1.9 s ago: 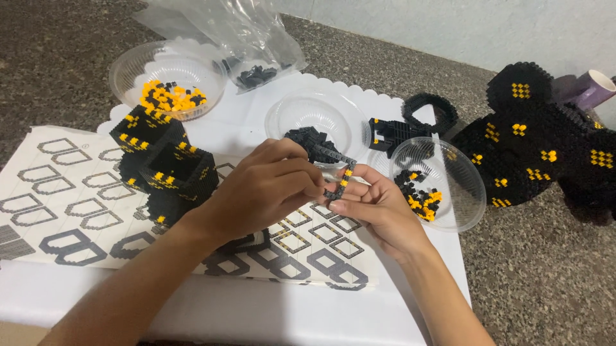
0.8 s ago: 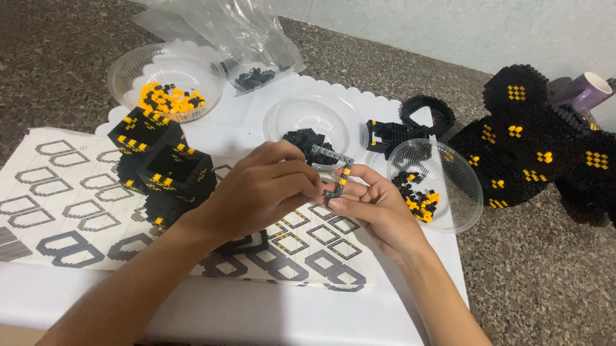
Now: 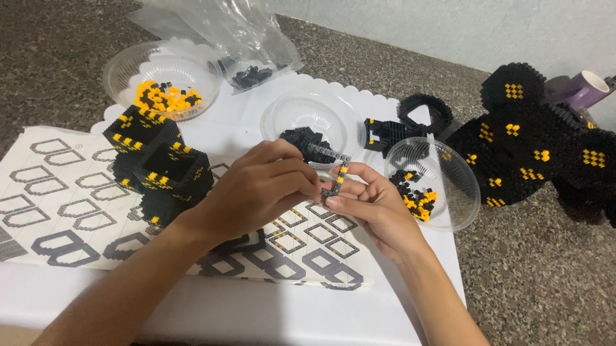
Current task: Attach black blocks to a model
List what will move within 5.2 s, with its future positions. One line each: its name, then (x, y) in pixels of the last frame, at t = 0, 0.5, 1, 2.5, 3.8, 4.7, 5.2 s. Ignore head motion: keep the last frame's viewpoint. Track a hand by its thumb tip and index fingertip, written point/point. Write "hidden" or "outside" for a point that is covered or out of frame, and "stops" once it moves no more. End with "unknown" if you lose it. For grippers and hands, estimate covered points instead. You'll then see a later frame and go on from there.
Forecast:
small black and yellow block frame: (332, 172) (330, 179) (316, 208) (314, 205) (311, 203) (306, 206) (301, 201)
small white plastic hammer: hidden hidden (253, 181) (304, 207) (302, 205) (307, 201) (287, 174)
left hand: (317, 193)/(314, 194) (313, 196)/(311, 198) (314, 222)/(303, 222) (304, 208)/(301, 215) (299, 206)/(300, 215) (302, 199)/(304, 206) (278, 173)/(276, 172)
right hand: (330, 203)/(331, 172) (329, 206)/(330, 175) (347, 194)/(342, 179) (331, 220)/(322, 209) (328, 219)/(320, 209) stops

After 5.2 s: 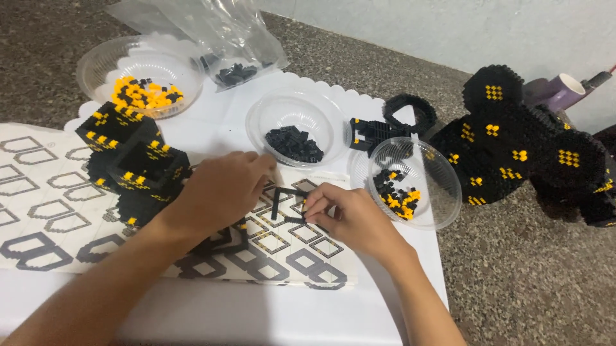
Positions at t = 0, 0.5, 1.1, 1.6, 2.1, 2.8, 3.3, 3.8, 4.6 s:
tiny black block: hidden hidden hidden hidden (395, 185) (367, 174) (300, 192) (296, 198) (299, 202)
left hand: (268, 174)/(266, 173) (278, 193)/(278, 181) (282, 192)/(282, 186) (283, 192)/(282, 187) (283, 193)/(282, 186) (297, 178)/(305, 166) (298, 202)/(300, 191) (285, 200)/(289, 200) (301, 184)/(298, 204)
right hand: (316, 222)/(306, 211) (314, 220)/(308, 212) (329, 204)/(320, 195) (407, 198)/(405, 181) (401, 196)/(396, 183) (372, 173)/(366, 165) (300, 196)/(299, 182) (310, 203)/(299, 198) (296, 211)/(304, 209)

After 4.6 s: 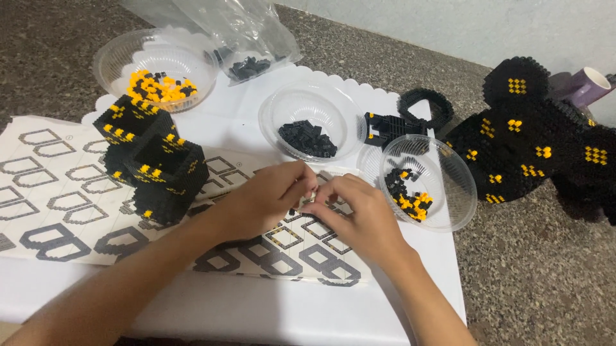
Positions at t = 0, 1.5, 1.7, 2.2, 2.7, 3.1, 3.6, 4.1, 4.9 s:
small black and yellow block frame: (306, 202) (307, 200) (309, 195) (320, 162) (330, 155) stops
left hand: (314, 178)/(310, 198) (302, 212)/(302, 205) (304, 207)/(309, 198) (309, 185)/(319, 176) (316, 182)/(312, 172) (319, 174)/(320, 169) stops
right hand: (308, 205)/(316, 203) (317, 219)/(314, 205) (317, 211)/(316, 199) (320, 190)/(318, 171) (333, 183)/(327, 174) (333, 183)/(330, 171) (332, 184)/(330, 171) (332, 185)/(332, 171) (333, 187)/(335, 175)

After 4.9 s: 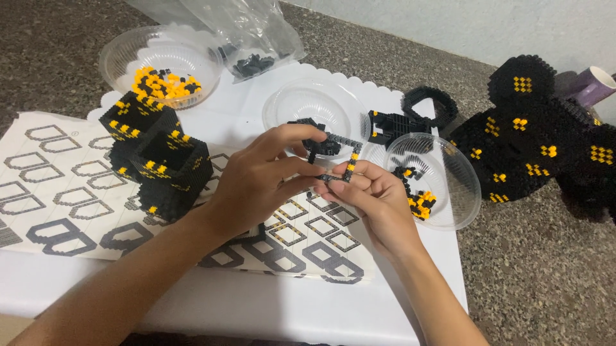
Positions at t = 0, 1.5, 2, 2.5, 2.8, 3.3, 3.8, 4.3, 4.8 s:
small black and yellow block frame: (334, 157) (341, 154) (353, 147) (327, 173) (303, 207) (298, 210) (302, 205) (306, 199) (305, 200)
small white plastic hammer: hidden (283, 176) (283, 176) (284, 174) (284, 159) (297, 171) (298, 172) (302, 192) (307, 199)
left hand: (321, 175)/(319, 171) (315, 174)/(319, 142) (308, 204)/(308, 195) (271, 182)/(274, 168) (274, 159)/(274, 157) (293, 164)/(293, 164) (294, 165)/(292, 166) (299, 186)/(299, 189) (301, 194)/(301, 199)
right hand: (336, 187)/(339, 176) (345, 179)/(345, 161) (356, 174)/(354, 159) (333, 198)/(339, 156) (312, 225)/(304, 189) (305, 231)/(304, 181) (312, 227)/(305, 184) (315, 216)/(313, 179) (315, 217)/(315, 181)

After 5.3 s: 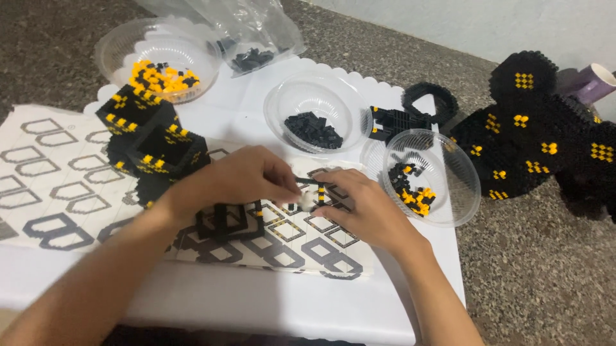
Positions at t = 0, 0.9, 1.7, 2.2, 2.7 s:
small white plastic hammer: (301, 199) (308, 198) (308, 191) (298, 195) (294, 174)
left hand: (296, 197)/(298, 197) (305, 196)/(309, 198) (304, 190)/(311, 188) (296, 193)/(299, 194) (291, 169)/(290, 164)

